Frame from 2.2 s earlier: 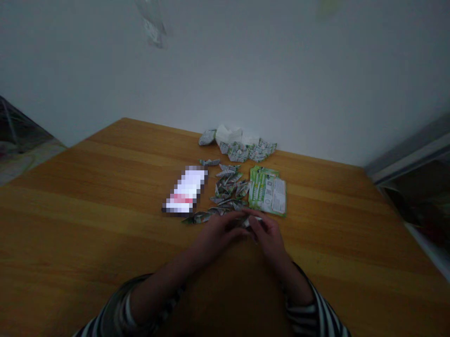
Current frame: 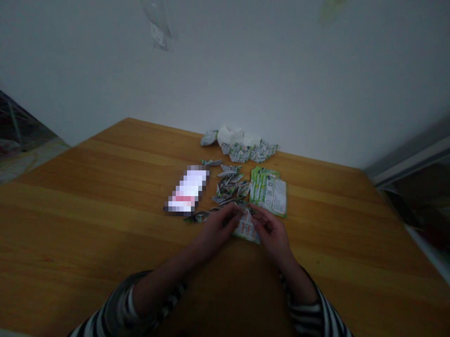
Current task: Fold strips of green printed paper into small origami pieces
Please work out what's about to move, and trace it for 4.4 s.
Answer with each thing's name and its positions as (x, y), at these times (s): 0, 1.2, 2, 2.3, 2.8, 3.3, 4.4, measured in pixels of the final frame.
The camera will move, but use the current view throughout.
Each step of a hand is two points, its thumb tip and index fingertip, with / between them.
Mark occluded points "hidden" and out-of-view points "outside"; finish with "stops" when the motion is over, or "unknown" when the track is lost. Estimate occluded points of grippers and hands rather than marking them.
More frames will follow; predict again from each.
green and white printed folded paper: (245, 226) (247, 220) stops
left hand: (240, 219)/(243, 217) (245, 228)/(248, 210) (248, 230)/(250, 210) (243, 219)/(247, 216) (241, 217)/(244, 215) (236, 213)/(243, 211) (245, 224)/(245, 212)
right hand: (253, 220)/(250, 208) (252, 230)/(250, 206) (256, 221)/(253, 211) (255, 217)/(253, 215) (252, 220)/(248, 215) (253, 222)/(249, 214) (248, 228)/(247, 213)

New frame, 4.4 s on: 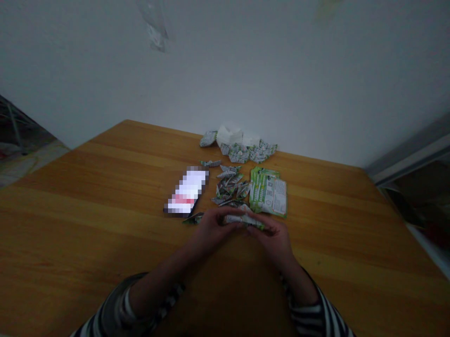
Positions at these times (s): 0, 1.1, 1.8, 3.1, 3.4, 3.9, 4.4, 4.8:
right hand: (248, 228)/(247, 214) (258, 220)/(257, 226) (249, 226)/(243, 215) (249, 224)/(250, 217) (247, 228)/(248, 216) (253, 219)/(253, 212) (248, 225)/(251, 221) (259, 221)/(252, 221)

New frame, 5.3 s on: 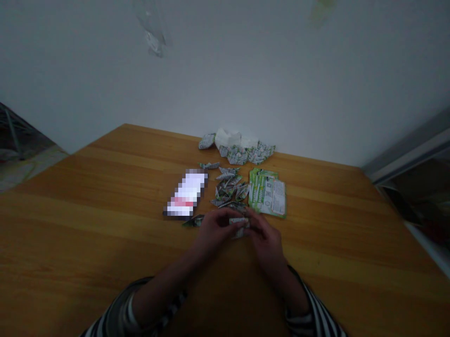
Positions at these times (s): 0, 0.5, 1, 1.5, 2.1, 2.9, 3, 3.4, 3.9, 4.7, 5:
left hand: (245, 224)/(242, 219) (240, 219)/(237, 221) (240, 222)/(245, 209) (244, 221)/(244, 219) (239, 223)/(247, 207) (242, 226)/(246, 214) (243, 226)/(245, 217) (243, 229)/(245, 221) (243, 231)/(248, 224) (239, 216)/(237, 203) (241, 224)/(242, 215)
right hand: (247, 230)/(245, 211) (242, 231)/(246, 218) (253, 225)/(252, 224) (249, 228)/(248, 227) (249, 221)/(246, 224) (251, 229)/(245, 214) (252, 230)/(244, 217) (257, 225)/(249, 219) (257, 229)/(253, 225) (251, 220)/(256, 218) (244, 226)/(245, 217)

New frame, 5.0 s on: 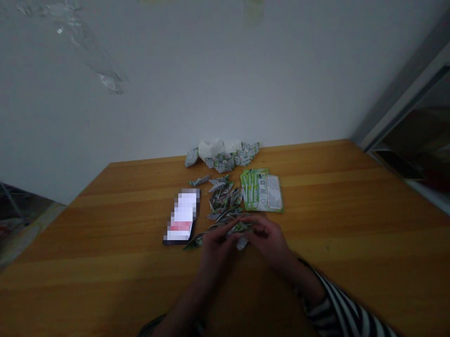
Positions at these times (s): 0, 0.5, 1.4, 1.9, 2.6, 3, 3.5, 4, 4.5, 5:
left hand: (240, 232)/(240, 222) (234, 229)/(230, 240) (236, 232)/(231, 240) (238, 234)/(232, 243) (237, 231)/(232, 241) (235, 227)/(233, 217) (236, 226)/(231, 220) (231, 227)/(234, 226) (235, 236)/(236, 221) (237, 236)/(237, 223)
right hand: (243, 234)/(243, 224) (243, 238)/(240, 235) (249, 232)/(243, 247) (249, 244)/(251, 254) (244, 244)/(243, 253) (248, 235)/(255, 251) (248, 232)/(246, 223) (246, 236)/(243, 227) (247, 237)/(243, 223) (247, 236)/(245, 226)

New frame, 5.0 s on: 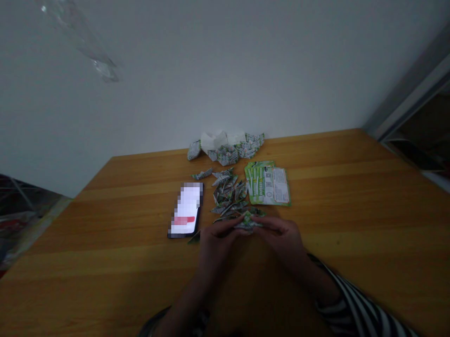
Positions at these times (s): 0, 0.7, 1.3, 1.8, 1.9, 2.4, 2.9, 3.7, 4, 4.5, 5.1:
green and white printed folded paper: (247, 223) (249, 225) (252, 227) (252, 230) (252, 232) (254, 235) (243, 187) (235, 169) (235, 169) (231, 165) (247, 225)
left hand: (242, 230)/(243, 217) (238, 230)/(245, 218) (244, 234)/(252, 222) (242, 237)/(252, 225) (242, 239)/(253, 229) (246, 240)/(253, 238) (235, 224)/(218, 200) (231, 223)/(225, 206) (232, 225)/(228, 209) (228, 225)/(225, 209) (247, 233)/(250, 212)
right hand: (254, 230)/(251, 220) (256, 232)/(251, 224) (260, 227)/(251, 227) (256, 232)/(250, 230) (257, 233)/(251, 234) (254, 235)/(255, 240) (259, 222)/(258, 200) (276, 203)/(270, 195) (274, 189)/(269, 183) (243, 161)/(245, 169) (262, 225)/(258, 231)

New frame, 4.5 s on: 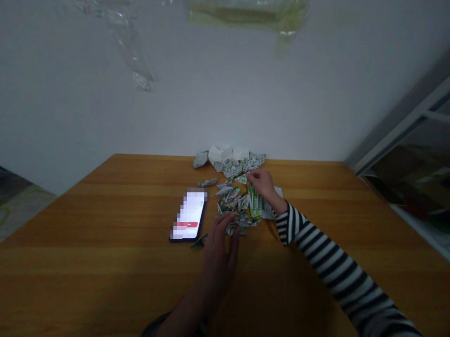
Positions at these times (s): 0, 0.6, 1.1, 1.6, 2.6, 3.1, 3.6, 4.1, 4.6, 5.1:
green and white printed folded paper: (241, 179) (257, 231) (260, 231) (246, 235) (248, 232) (255, 234) (252, 238) (250, 235) (247, 234) (250, 231)
left hand: (235, 231)/(235, 217) (249, 242)/(253, 222) (255, 246)/(263, 232) (245, 243)/(251, 235) (245, 230)/(249, 222) (252, 236)/(255, 228) (248, 236)/(246, 218) (250, 236)/(247, 251) (243, 242)/(245, 248) (248, 238)/(248, 245)
right hand: (247, 176)/(248, 184) (263, 235)/(260, 240) (261, 235)/(257, 227) (255, 250)/(244, 235) (253, 242)/(253, 235) (258, 236)/(249, 228) (254, 233)/(249, 238) (255, 233)/(253, 243) (253, 237)/(248, 241) (253, 236)/(249, 235)

